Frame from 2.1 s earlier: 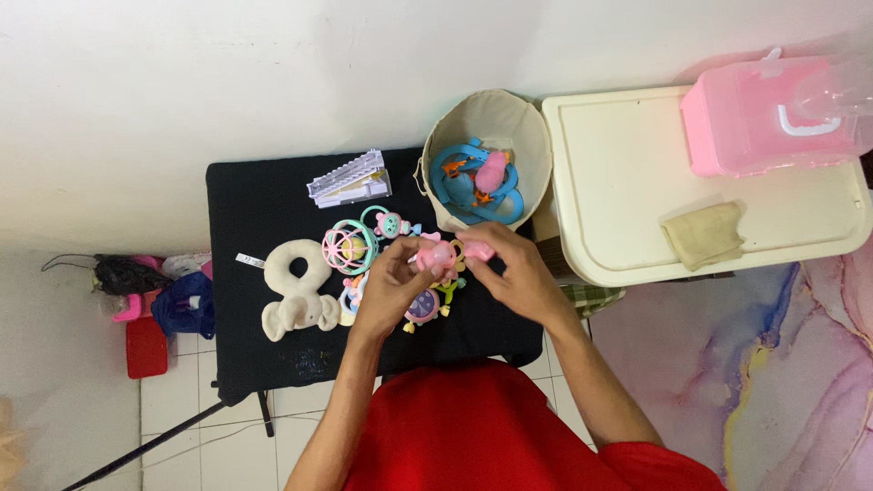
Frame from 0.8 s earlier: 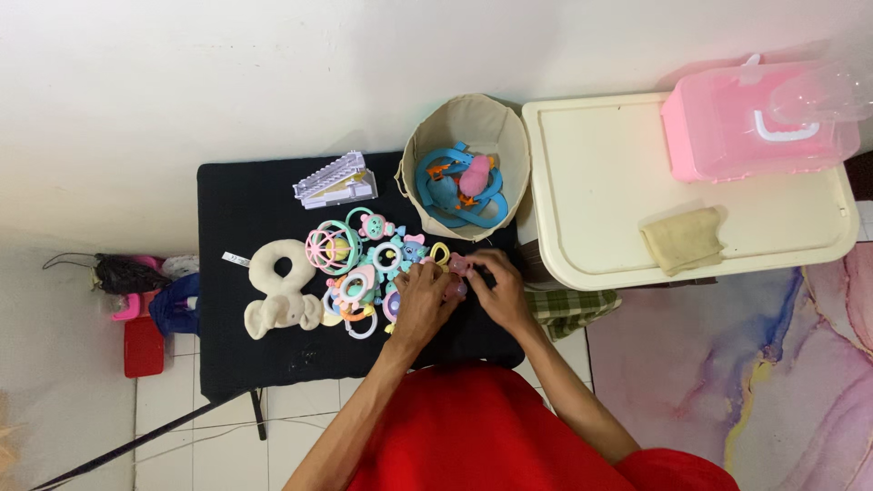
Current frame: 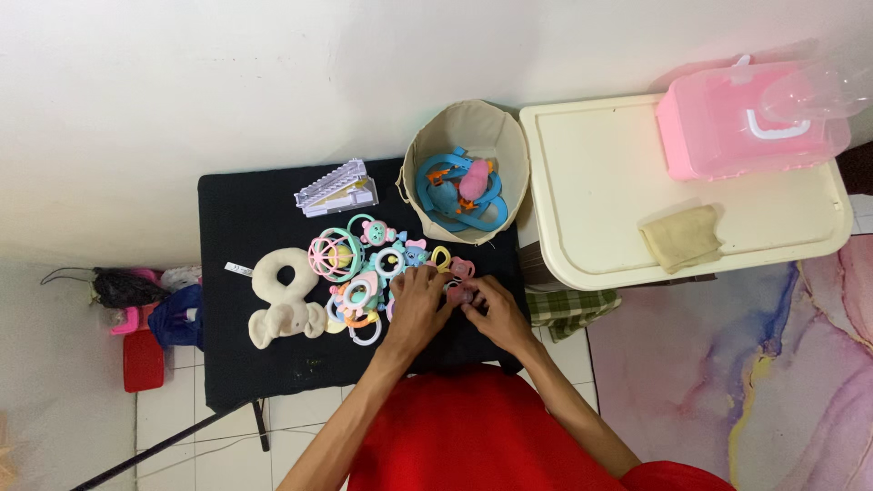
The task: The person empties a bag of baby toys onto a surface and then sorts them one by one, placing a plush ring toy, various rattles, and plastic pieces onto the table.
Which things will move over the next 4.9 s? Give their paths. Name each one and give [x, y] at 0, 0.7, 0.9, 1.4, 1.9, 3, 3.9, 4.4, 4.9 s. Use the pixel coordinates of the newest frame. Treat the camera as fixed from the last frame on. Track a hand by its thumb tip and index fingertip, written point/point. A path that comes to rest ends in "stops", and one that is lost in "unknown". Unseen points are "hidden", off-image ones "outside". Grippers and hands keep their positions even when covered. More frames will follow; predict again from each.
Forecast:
pink pacifier: [460, 293] [449, 307] stops
pink plush bird toy: [475, 180] hidden hidden hidden [456, 185] [337, 296] [336, 297] [332, 297] [329, 297]
blue plush bird toy: [443, 196] [448, 188] [449, 186] [452, 181] [425, 218] [319, 309] [323, 308] [312, 315] [312, 315]
left hand: [453, 300]/[451, 274] [431, 219]/[426, 215] [430, 221]/[425, 216] [431, 219]/[424, 213] [427, 239]/[422, 205] [337, 318]/[311, 292] [326, 318]/[308, 300] [387, 247]/[371, 233] [413, 217]/[398, 198]
right hand: [464, 309]/[462, 283] [444, 203]/[459, 170] [442, 213]/[458, 181] [446, 201]/[465, 178] [417, 243]/[441, 188] [341, 314]/[341, 286] [342, 324]/[343, 284] [455, 210]/[454, 199] [445, 199]/[432, 176]

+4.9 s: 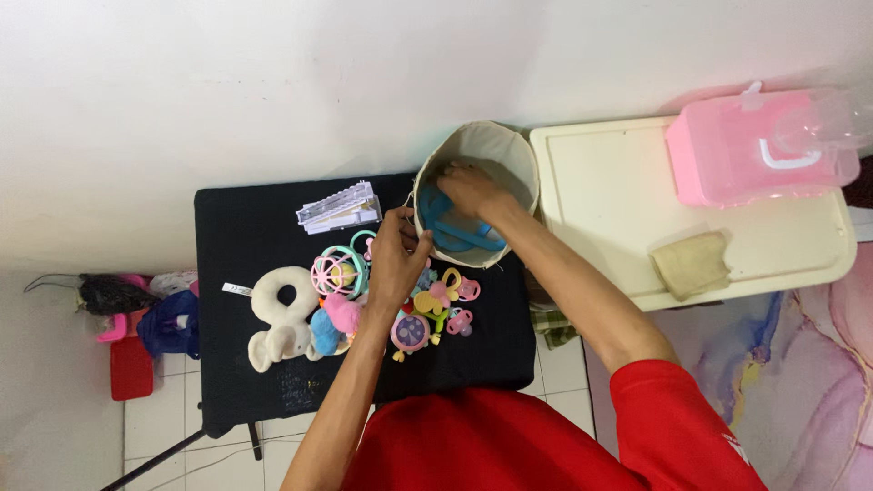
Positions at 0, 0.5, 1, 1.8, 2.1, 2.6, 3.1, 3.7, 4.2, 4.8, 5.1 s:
blue curved plastic track: [432, 213] [431, 210] [450, 199] [466, 207] [439, 216] [298, 299] [186, 319] [194, 292] [161, 261] [222, 248] [249, 238]
blue curved plastic track: [460, 232] [459, 231] [473, 212] [499, 238] [485, 239] [342, 300] [204, 291] [274, 249] [255, 251] [281, 242] [281, 237]
left hand: [429, 232]/[413, 213] [432, 231]/[416, 214] [445, 217]/[435, 191] [442, 207]/[445, 194] [421, 212]/[420, 196] [324, 269]/[325, 253] [187, 295]/[183, 279] [173, 302]/[179, 293] [161, 288]/[165, 282] [223, 271]/[221, 269] [240, 262]/[238, 260]
right hand: [455, 210]/[442, 187] [453, 201]/[441, 193] [463, 207]/[452, 188] [473, 218]/[466, 191] [470, 211]/[469, 189] [390, 238]/[392, 222] [304, 272]/[318, 246] [335, 231]/[323, 221] [283, 225]/[280, 220] [303, 229]/[301, 215] [292, 237]/[289, 234]

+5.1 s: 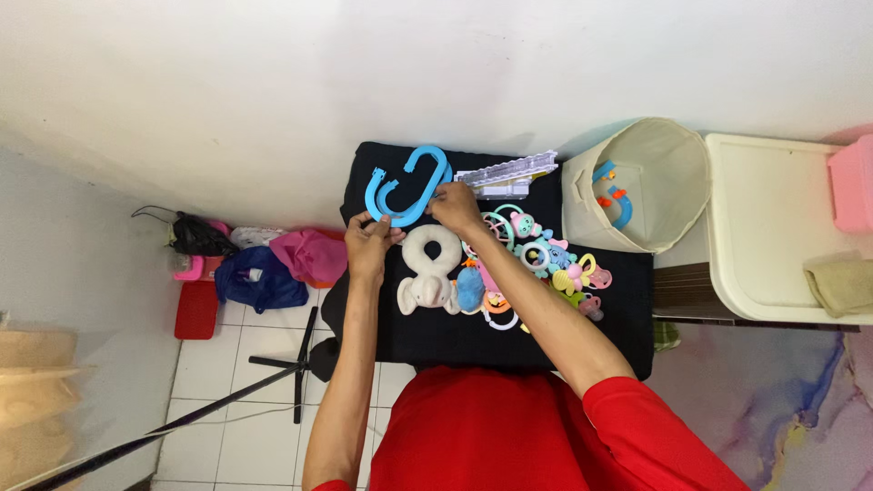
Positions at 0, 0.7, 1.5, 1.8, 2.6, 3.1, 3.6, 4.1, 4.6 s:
small orange toy duck: [603, 202] [603, 202] [603, 202] [603, 202] [603, 202] [629, 203] [605, 206] [550, 214] [404, 239]
small orange toy duck: [619, 194] [619, 194] hidden hidden hidden hidden hidden hidden [634, 172]
left hand: [386, 214]/[378, 214] [380, 215]/[364, 213] [596, 192]/[572, 174] [594, 197]/[583, 180] [600, 197]/[590, 176] [649, 212]/[656, 190] [618, 215]/[610, 199] [559, 221]/[550, 206] [410, 244]/[401, 237]
right hand: [430, 202]/[424, 199] [487, 196]/[478, 186] [597, 209]/[605, 196] [588, 215]/[598, 192] [601, 198]/[604, 193] [644, 198]/[642, 192] [589, 208]/[589, 197] [589, 216]/[588, 203] [627, 175]/[627, 171]

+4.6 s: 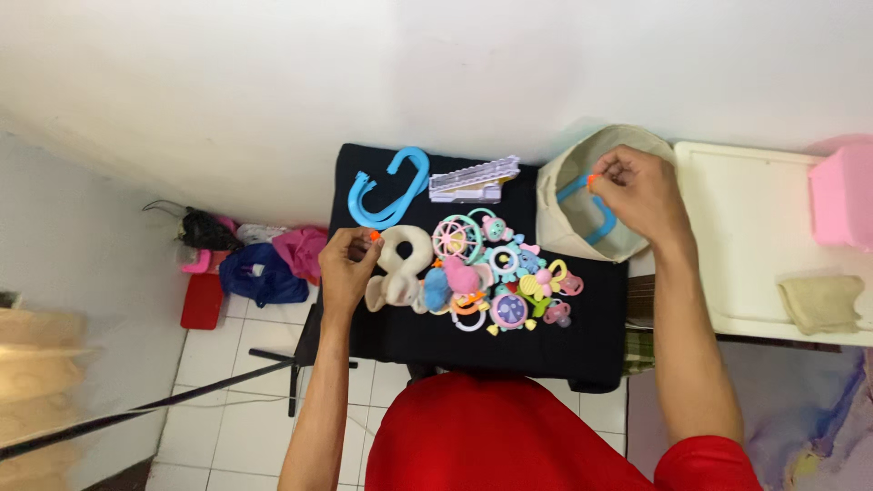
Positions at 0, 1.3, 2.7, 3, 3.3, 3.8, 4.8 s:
blue curved plastic track: [585, 209] [585, 209] [585, 209] [585, 209] [584, 213] [639, 184] [386, 184]
small orange toy duck: [374, 236] [363, 252] stops
small orange toy duck: [593, 179] [367, 243] stops
small yellow toy duck: [589, 185] [589, 185] hidden hidden hidden hidden [427, 250]
left hand: [380, 241]/[371, 233] [365, 259]/[363, 245] [569, 222]/[563, 205] [569, 222]/[563, 206] [572, 220]/[564, 205] [595, 210]/[582, 205] [366, 205]/[362, 200]
right hand: [593, 181]/[593, 177] [370, 250]/[362, 237] [581, 196]/[568, 174] [581, 189]/[566, 177] [603, 186]/[594, 182] [659, 171]/[666, 157] [429, 257]/[424, 246]

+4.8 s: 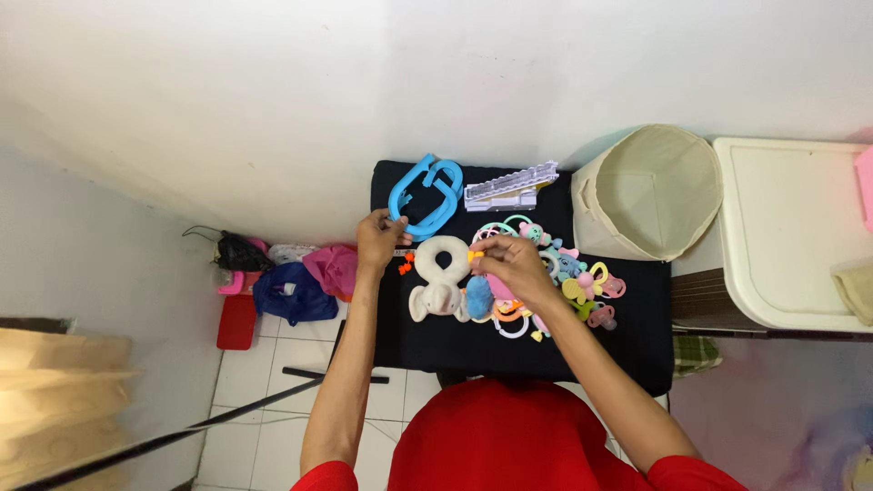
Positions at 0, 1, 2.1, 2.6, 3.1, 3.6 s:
small yellow toy duck: [475, 255] [422, 261] [395, 253] [393, 258] [402, 260] [412, 262]
left hand: [404, 217]/[399, 212] [416, 251]/[421, 244] [398, 256]/[392, 249] [397, 261]/[386, 251] [460, 251]/[454, 237] [610, 208]/[568, 191]
right hand: [476, 262]/[470, 251] [423, 268]/[422, 256] [486, 285]/[485, 279] [505, 293]/[503, 286] [557, 307]/[558, 297] [661, 279]/[675, 248]

